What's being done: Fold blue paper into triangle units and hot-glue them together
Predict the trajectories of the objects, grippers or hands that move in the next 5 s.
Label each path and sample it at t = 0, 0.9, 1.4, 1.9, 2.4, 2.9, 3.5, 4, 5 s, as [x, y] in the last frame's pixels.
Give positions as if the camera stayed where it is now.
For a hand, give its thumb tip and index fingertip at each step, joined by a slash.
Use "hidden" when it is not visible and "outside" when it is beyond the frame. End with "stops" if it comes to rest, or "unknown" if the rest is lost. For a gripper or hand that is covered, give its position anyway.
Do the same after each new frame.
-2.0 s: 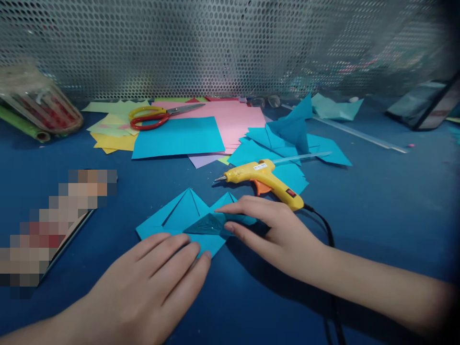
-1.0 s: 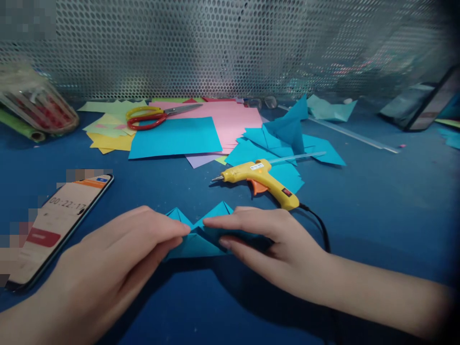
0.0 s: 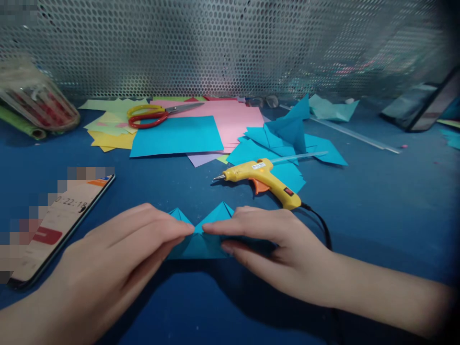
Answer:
joined blue folded paper units: [199, 238] [199, 240] [202, 241] [202, 236] [204, 247] [203, 247] [202, 246] [201, 248] [200, 251]
left hand: [166, 242]/[187, 235] [180, 268]/[190, 240] [153, 266]/[189, 247] [191, 260]/[199, 256] [172, 266]/[198, 270] [184, 287]/[203, 275] [166, 273]/[202, 271] [200, 303]/[201, 282] [164, 214]/[181, 222]
right hand: [227, 240]/[200, 235] [220, 250]/[200, 239] [221, 261]/[208, 250] [230, 246]/[212, 255] [221, 263]/[212, 264] [220, 262]/[219, 271] [222, 262]/[209, 261] [212, 297]/[206, 264] [221, 269]/[212, 264]

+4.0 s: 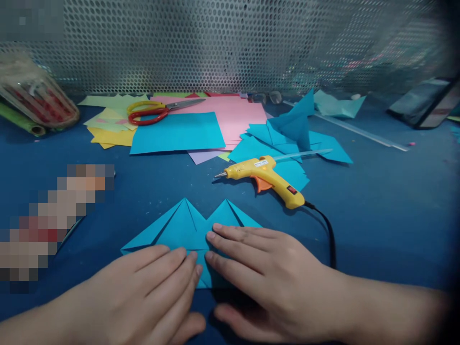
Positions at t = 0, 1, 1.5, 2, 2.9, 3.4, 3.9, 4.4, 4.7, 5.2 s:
joined blue folded paper units: [202, 246] [201, 250] [200, 249] [206, 249] [210, 248] [210, 235] [200, 211] stops
yellow hot glue gun: [264, 172] [264, 172] [264, 172] [264, 172] [272, 166] [286, 148] [283, 178] [254, 206] stops
left hand: [201, 303]/[201, 281] [164, 212]/[182, 220] unknown
right hand: [214, 297]/[207, 262] [222, 268]/[213, 263] [223, 270]/[207, 254] [240, 246]/[248, 252] [268, 176]/[273, 182] [279, 173]/[275, 172] [258, 199]/[274, 201] [244, 209]/[251, 206] [243, 209]/[250, 204] [245, 207]/[240, 202]

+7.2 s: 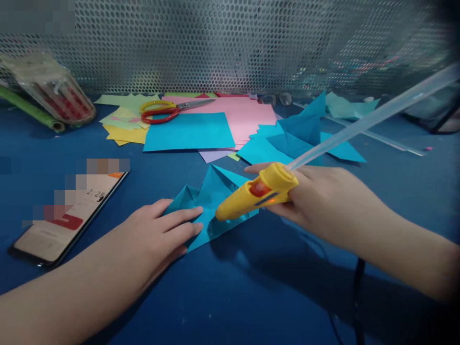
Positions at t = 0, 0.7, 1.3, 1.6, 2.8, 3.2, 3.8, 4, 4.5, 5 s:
yellow hot glue gun: [259, 192] [230, 186] [227, 185] [229, 189] [376, 156] [373, 159] [368, 165] stops
left hand: [182, 238]/[200, 232] [176, 234]/[196, 229] [179, 237]/[196, 234] [178, 237]/[195, 235] [186, 254]/[202, 229] [185, 252]/[200, 235] [187, 255]/[201, 234] [183, 250]/[199, 246] [164, 240]/[200, 213] [163, 233]/[199, 218]
right hand: [271, 186]/[259, 182] [268, 183]/[253, 185] [267, 181]/[268, 188] [254, 181]/[259, 185] [353, 155]/[358, 185] unknown

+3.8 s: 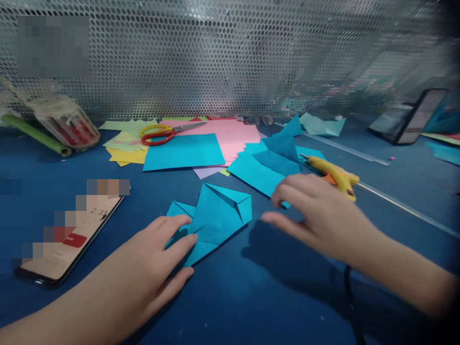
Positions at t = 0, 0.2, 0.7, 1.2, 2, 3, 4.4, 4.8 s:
joined blue folded paper units: [205, 222] [202, 223] [203, 223] [200, 224] [204, 232] stops
left hand: [185, 263]/[198, 244] [181, 257]/[196, 255] [165, 251]/[196, 225] [164, 245]/[195, 230] [163, 251]/[190, 246] [180, 256]/[193, 258] [171, 250]/[189, 244] [174, 238]/[190, 223]
right hand: [264, 215]/[278, 211] [225, 251]/[229, 221] [230, 229]/[210, 214] [229, 233]/[206, 228] [226, 241]/[230, 243] [231, 245]/[219, 242] [221, 243]/[215, 250] [220, 235]/[224, 237]

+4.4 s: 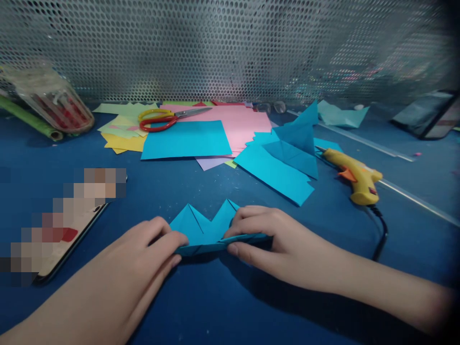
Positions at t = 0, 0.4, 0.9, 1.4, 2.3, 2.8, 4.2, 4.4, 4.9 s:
left hand: [169, 251]/[189, 243] [172, 238]/[191, 220] [160, 244]/[199, 232] [178, 254]/[209, 242] [187, 267]/[209, 249] [195, 288]/[207, 264] [195, 276]/[211, 262] [190, 270]/[213, 254] [192, 257]/[211, 249]
right hand: [227, 245]/[220, 253] [225, 234]/[230, 237] [227, 231]/[213, 228] [227, 232]/[211, 232] [227, 238]/[212, 229] [226, 242]/[209, 227] [222, 244]/[216, 244] [223, 246]/[220, 248] [224, 252]/[221, 252]

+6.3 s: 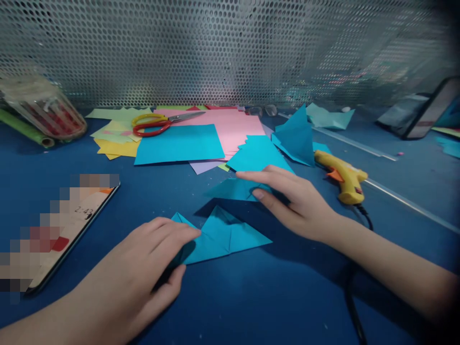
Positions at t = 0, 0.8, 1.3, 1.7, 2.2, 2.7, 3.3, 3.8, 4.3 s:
joined blue folded paper units: [208, 238] [205, 236] [185, 246] [185, 254] [183, 241] [175, 229] [181, 235] [197, 214] [198, 210]
blue folded paper triangle: [237, 190] [230, 194] [233, 213] [227, 221] [224, 241] [222, 250] [233, 271] [232, 280] [227, 279]
left hand: [182, 248]/[201, 239] [184, 266]/[211, 241] [160, 256]/[200, 230] [186, 270]/[188, 250] [178, 252]/[195, 245] [170, 259]/[201, 256] [186, 301]/[211, 287] [191, 280]/[206, 266] [181, 273]/[204, 269]
right hand: [257, 191]/[235, 178] [245, 196]/[226, 184] [247, 209]/[221, 208] [233, 225]/[214, 211] [232, 241]/[209, 231] [233, 248]/[210, 243] [230, 254]/[211, 260] [227, 257]/[201, 252] [223, 259]/[203, 254]

